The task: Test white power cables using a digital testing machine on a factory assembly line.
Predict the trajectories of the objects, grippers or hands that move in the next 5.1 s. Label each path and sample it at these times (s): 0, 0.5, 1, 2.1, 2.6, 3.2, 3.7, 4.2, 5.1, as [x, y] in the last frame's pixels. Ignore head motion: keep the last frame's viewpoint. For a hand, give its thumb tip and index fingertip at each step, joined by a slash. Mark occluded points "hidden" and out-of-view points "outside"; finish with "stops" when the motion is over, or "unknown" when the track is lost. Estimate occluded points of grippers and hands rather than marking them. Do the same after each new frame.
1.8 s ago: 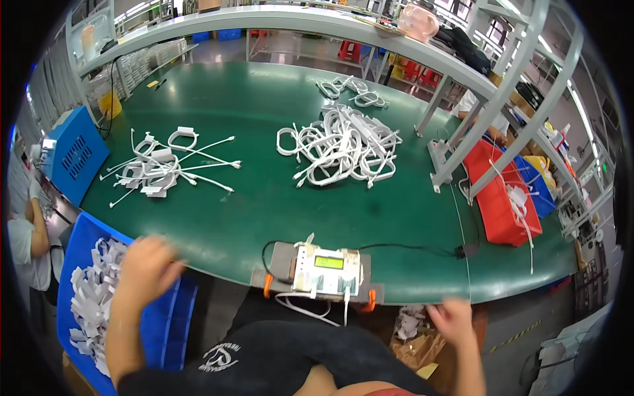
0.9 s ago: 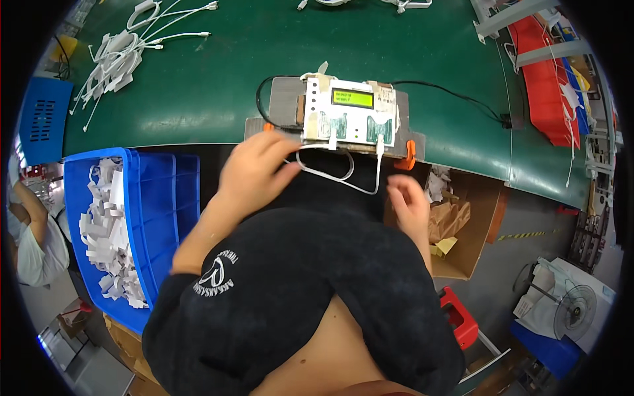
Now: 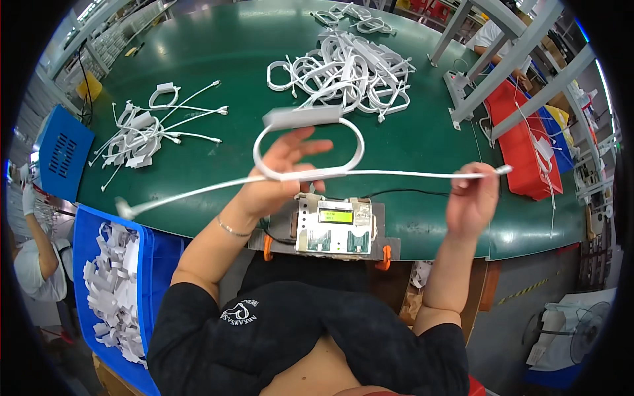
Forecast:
coiled white cable with paper sleeve: [308, 147] [349, 126] [344, 143] [332, 154] [336, 159] [332, 166] [333, 177] [329, 175] hidden
left hand: [301, 185]/[310, 130] [315, 130]/[316, 124] [317, 136]/[327, 130] [319, 167]/[325, 166] [330, 165]/[333, 168] [323, 158]/[330, 155] [327, 165]/[327, 164] [319, 163]/[325, 154] [183, 99]/[185, 91]
right hand: [493, 176]/[477, 168] [387, 128]/[368, 127] [380, 140]/[364, 145] [343, 167]/[338, 157] [350, 168]/[342, 156] [342, 166]/[346, 156] [341, 166]/[341, 163] [349, 166]/[343, 162] [361, 154]/[361, 132]

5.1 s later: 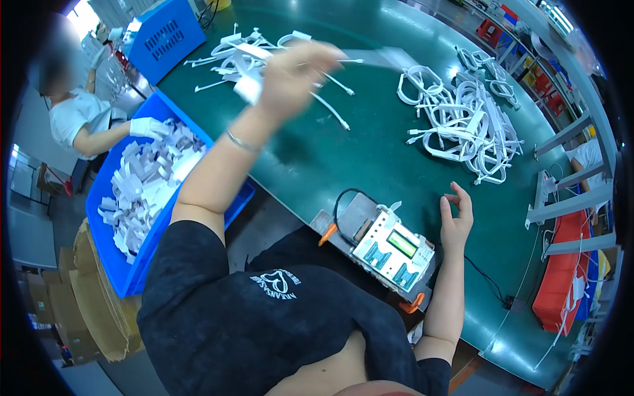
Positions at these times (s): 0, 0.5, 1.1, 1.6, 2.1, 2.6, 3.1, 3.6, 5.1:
coiled white cable with paper sleeve: [260, 84] [319, 196] [335, 280] [343, 284] [342, 282] [338, 284] [394, 167] [443, 165] [431, 198]
left hand: [333, 62]/[338, 57] [258, 159]/[262, 152] [346, 231]/[356, 226] [356, 271]/[353, 266] [359, 264]/[352, 260] [356, 261]/[354, 256] [332, 211]/[362, 155] [423, 169]/[426, 164] [416, 208]/[420, 208]
right hand: [445, 202]/[455, 184] [422, 299]/[429, 276] [389, 287]/[379, 297] [391, 284]/[382, 296] [391, 283]/[381, 293] [387, 288]/[376, 297] [526, 344]/[528, 324] [476, 189]/[470, 176] [465, 207]/[468, 209]

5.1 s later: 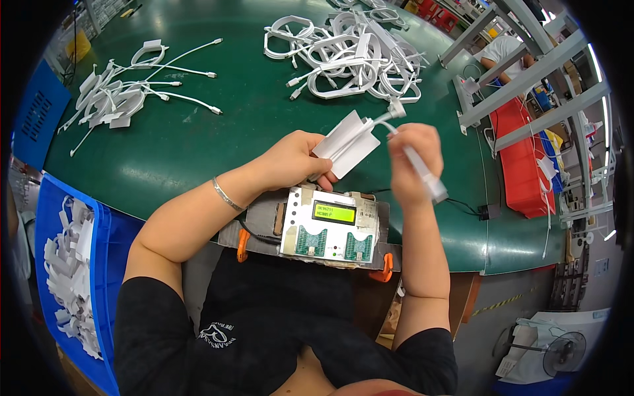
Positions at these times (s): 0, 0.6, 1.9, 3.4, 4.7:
coiled white cable with paper sleeve: [345, 147] [322, 145] [323, 166] hidden hidden
coiled white cable with paper sleeve: hidden hidden hidden [121, 102] [281, 291]
left hand: [333, 166]/[337, 164] [309, 156]/[313, 154] [316, 147]/[316, 144] [162, 73]/[162, 72] [264, 252]/[266, 237]
right hand: [392, 139]/[397, 139] [345, 156]/[340, 143] [336, 151]/[334, 147] [362, 139]/[360, 117] [364, 267]/[353, 287]

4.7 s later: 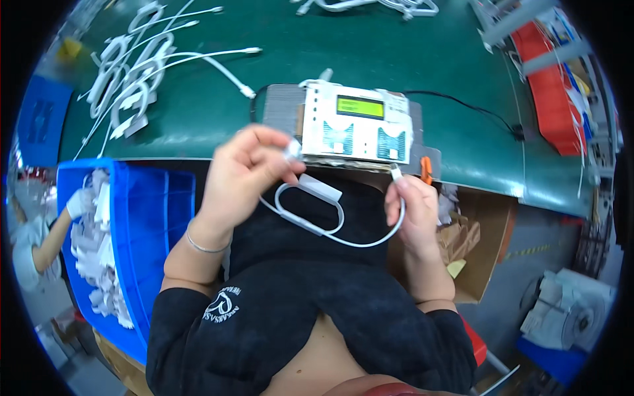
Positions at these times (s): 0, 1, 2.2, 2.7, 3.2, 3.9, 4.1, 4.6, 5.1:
coiled white cable with paper sleeve: [310, 205] [328, 208] [288, 16] [362, 7] [351, 35] [364, 35] [352, 28] [346, 51] [345, 56]
left hand: [286, 157]/[288, 142] [330, 173]/[327, 166] [280, 56]/outside [301, 14]/[304, 7] [311, 24]/[338, 17] [351, 67]/[362, 56] [348, 51]/[354, 45] [326, 65]/[335, 65] [329, 68]/[333, 70]
right hand: [401, 176]/[390, 199] [398, 173]/[378, 187] [550, 114]/[543, 101] [412, 19]/[398, 12] [401, 33]/[384, 30] [364, 72]/[355, 59] [352, 81]/[342, 72] [369, 61]/[365, 49] [363, 67]/[354, 48]

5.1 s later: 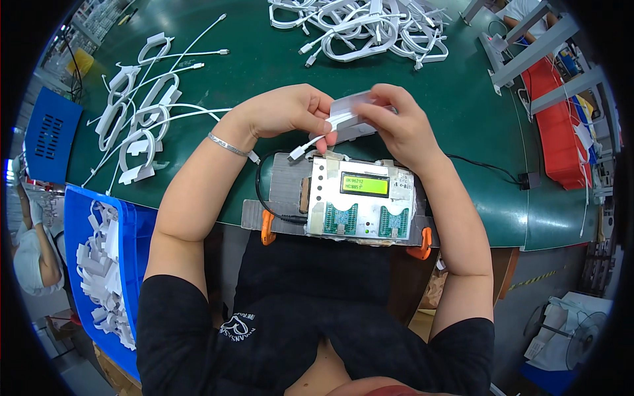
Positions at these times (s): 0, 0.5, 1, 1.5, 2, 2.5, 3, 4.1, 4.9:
coiled white cable with paper sleeve: [349, 119] [351, 123] [356, 132] [358, 137] [339, 22] hidden hidden hidden hidden
coiled white cable with paper sleeve: [137, 156] [137, 156] [137, 156] [137, 156] [137, 156] [142, 161] [254, 292] [331, 277] [318, 287]
left hand: [331, 134]/[336, 134] [337, 118]/[345, 122] [346, 112]/[341, 108] [349, 117]/[352, 114] [320, 21]/[322, 13] [135, 148]/[130, 144] [241, 264]/[238, 255] [255, 272]/[267, 251] [329, 249]/[326, 242]
right hand: [367, 129]/[358, 111] [371, 120]/[370, 104] [368, 114]/[366, 110] [378, 126]/[370, 118] [423, 89]/[431, 64] [403, 91]/[404, 69] [371, 325]/[337, 216] [394, 239]/[383, 260] [394, 238]/[379, 256]

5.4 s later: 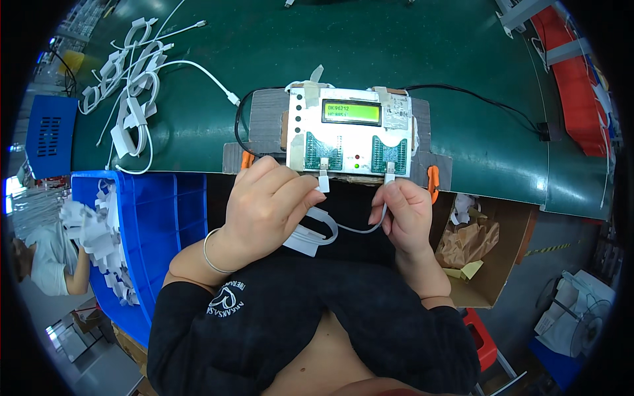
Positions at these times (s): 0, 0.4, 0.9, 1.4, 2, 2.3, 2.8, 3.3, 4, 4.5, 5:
coiled white cable with paper sleeve: [312, 230] [313, 229] [306, 236] [351, 112] outside outside [354, 41] [317, 12] [318, 50] [328, 56] [338, 64]
left hand: [313, 194]/[308, 184] [315, 199]/[310, 187] [325, 186]/[310, 182] [196, 65]/[198, 8] [286, 3]/outside outside/[287, 0] [330, 67]/[346, 62] [323, 36]/[331, 26] [298, 71]/[311, 65] [309, 40]/[318, 37] [327, 44]/[327, 42]
right hand: [391, 183]/[374, 202] [389, 187]/[374, 208] [394, 183]/[379, 201] [591, 171]/[581, 156] outside [404, 5]/outside outside [331, 83]/[320, 77] [345, 54]/[339, 42] [350, 40]/[351, 36] [353, 48]/[350, 44]

